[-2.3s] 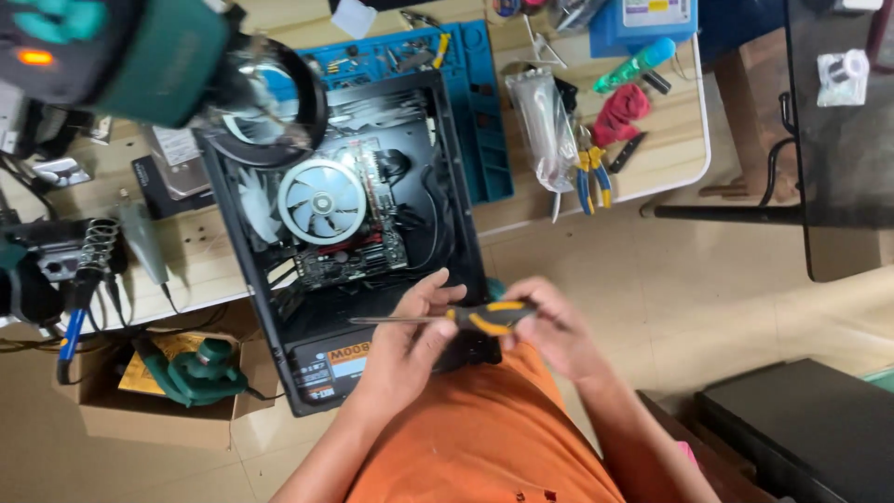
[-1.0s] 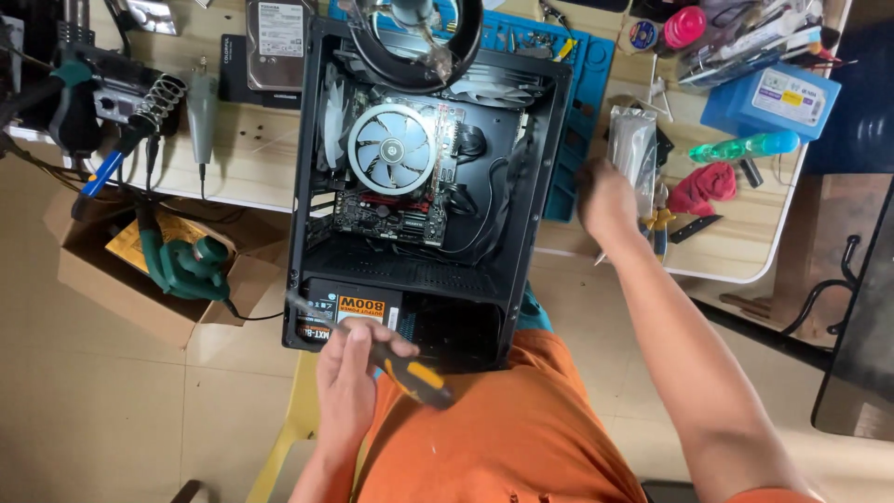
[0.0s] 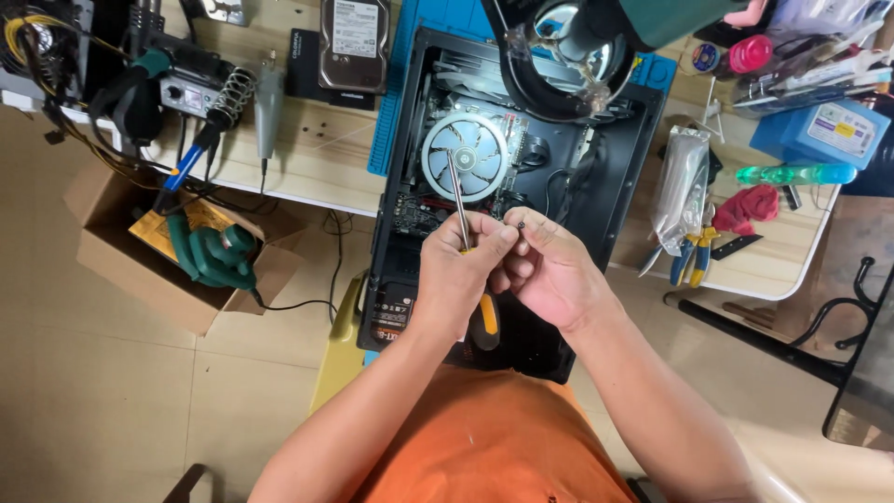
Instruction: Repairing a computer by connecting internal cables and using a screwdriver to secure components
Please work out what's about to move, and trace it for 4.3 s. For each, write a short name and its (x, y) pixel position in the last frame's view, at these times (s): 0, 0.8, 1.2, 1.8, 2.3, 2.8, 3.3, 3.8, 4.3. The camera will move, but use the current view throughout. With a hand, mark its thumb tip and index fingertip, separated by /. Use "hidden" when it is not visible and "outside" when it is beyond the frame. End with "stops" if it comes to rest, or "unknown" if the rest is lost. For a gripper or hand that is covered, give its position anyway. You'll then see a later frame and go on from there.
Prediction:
black and yellow screwdriver: (474, 265) (483, 175) (493, 173) (498, 246) (538, 322) (497, 352) (499, 360) (503, 364) (539, 329)
small metal screw: (518, 228) (521, 141) (532, 142) hidden hidden (416, 290) (418, 300) (416, 315) (446, 282)
left hand: (515, 230)/(508, 235) (524, 133)/(520, 140) (532, 143)/(532, 148) (523, 203)/(524, 208) (458, 225)/(471, 222) (406, 281)/(422, 277) (409, 296)/(424, 297) (410, 309)/(421, 309) (401, 266)/(447, 270)
right hand: (520, 218)/(512, 221) (520, 138)/(523, 153) (533, 135)/(532, 158) (531, 286)/(534, 253) (580, 361)/(573, 334) (543, 388)/(534, 358) (536, 403)/(535, 370) (552, 395)/(544, 365) (590, 376)/(602, 346)

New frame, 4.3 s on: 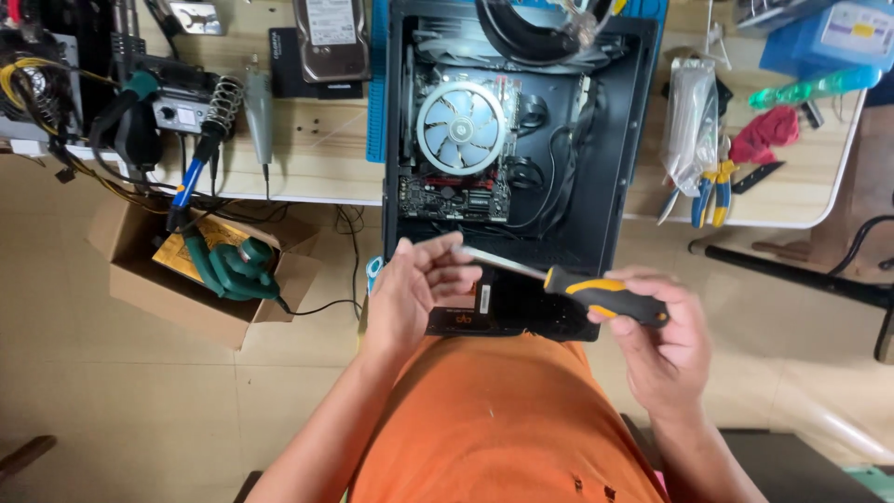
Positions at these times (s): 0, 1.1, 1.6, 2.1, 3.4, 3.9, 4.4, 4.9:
black and yellow screwdriver: (562, 281) (431, 67) (440, 54) (443, 57) (434, 52) (432, 54) hidden hidden
left hand: (415, 241)/(461, 240) (501, 226)/(477, 192) (542, 179)/(552, 170) (564, 188)/(572, 168) (497, 228)/(507, 199) (496, 230)/(509, 198) (563, 198)/(579, 158) (561, 191)/(578, 148)
right hand: (620, 319)/(628, 288) (443, 78)/(428, 45) (451, 66)/(435, 26) (453, 67)/(436, 34) (446, 65)/(426, 36) (463, 62)/(431, 36) (433, 55)/(452, 35) (422, 53)/(449, 31)

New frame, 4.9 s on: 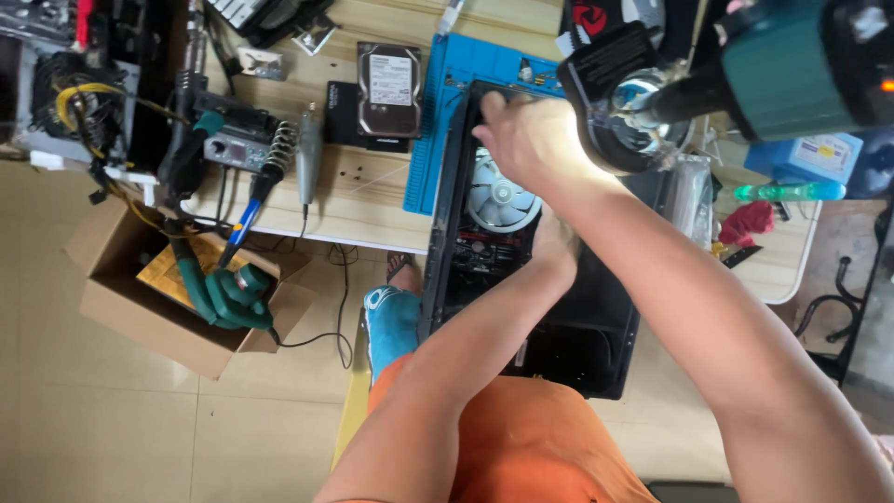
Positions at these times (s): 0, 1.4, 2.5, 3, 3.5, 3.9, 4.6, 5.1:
black and yellow screwdriver: hidden (523, 143) (498, 137) (554, 217) (695, 286) (640, 236) hidden hidden
open black computer case: (545, 240) (474, 232) (542, 261) (540, 260) (540, 253) (553, 246) (549, 247) (541, 245)
left hand: (576, 256)/(592, 219) (439, 301)/(421, 247) (460, 302)/(431, 249) (464, 307)/(435, 253) (457, 294)/(428, 251) (467, 285)/(456, 245) (489, 287)/(468, 282) (503, 286)/(467, 283)
right hand: (478, 130)/(505, 115) (523, 144)/(536, 112) (487, 144)/(523, 122) (557, 236)/(570, 213) (703, 301)/(702, 292) (626, 259)/(652, 253) (621, 295)/(658, 264) (618, 290)/(648, 257)

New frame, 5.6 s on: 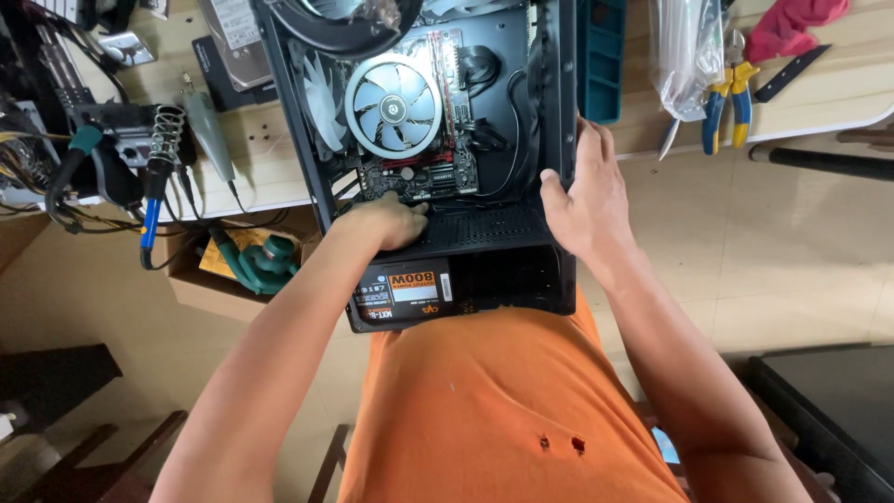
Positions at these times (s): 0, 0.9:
open black computer case: (433, 156) (457, 152)
left hand: (430, 212)/(421, 206) (461, 207)/(439, 195)
right hand: (548, 176)/(573, 123) (472, 195)/(484, 182)

